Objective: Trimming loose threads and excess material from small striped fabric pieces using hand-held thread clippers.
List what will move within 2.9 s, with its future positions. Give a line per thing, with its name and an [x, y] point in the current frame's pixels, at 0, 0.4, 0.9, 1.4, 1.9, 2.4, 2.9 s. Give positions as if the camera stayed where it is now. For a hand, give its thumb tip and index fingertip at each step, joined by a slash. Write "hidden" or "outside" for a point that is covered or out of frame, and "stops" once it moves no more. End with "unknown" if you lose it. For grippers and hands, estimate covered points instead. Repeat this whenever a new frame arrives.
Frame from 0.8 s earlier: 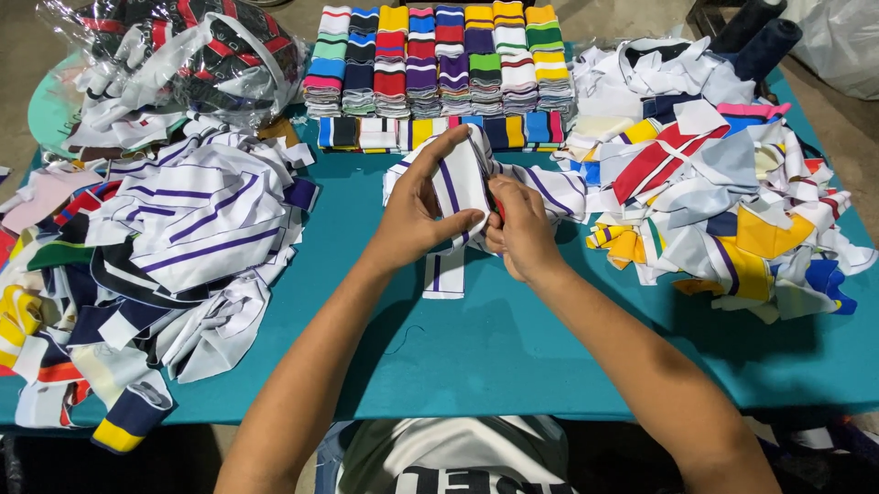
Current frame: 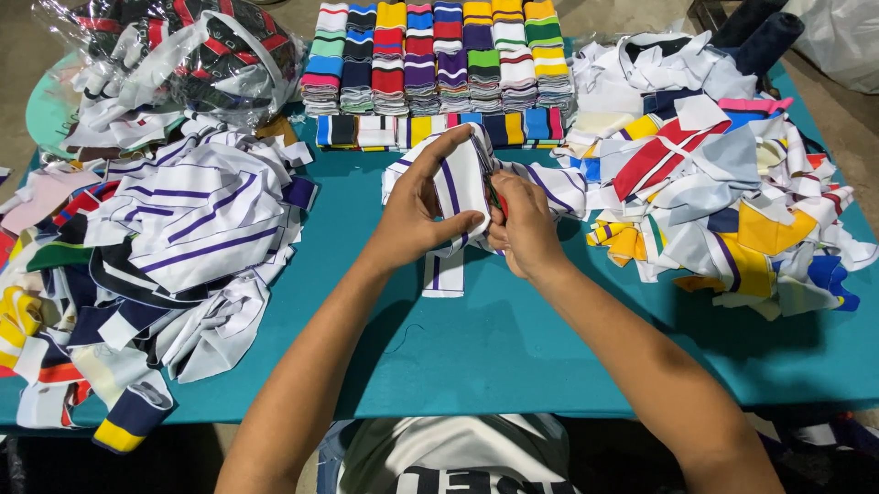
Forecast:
white fabric piece with purple stripes: [464, 185] [463, 185] [463, 185] [467, 205] [470, 197] [465, 90] [495, 216]
red-handled thread clippers: [497, 198] [495, 197] [496, 196] [510, 190] [548, 165] [698, 25] [598, 172]
left hand: [483, 218]/[465, 127] [481, 220]/[465, 128] [478, 215]/[464, 126] [437, 157]/[438, 151] [384, 151]/[385, 134] [380, 91]/[386, 88] [419, 202]/[405, 194]
right hand: [492, 181]/[489, 203] [490, 182]/[484, 201] [492, 182]/[481, 201] [492, 196]/[499, 191] [533, 170]/[533, 155] [658, 11]/[659, 6] [564, 189]/[567, 176]

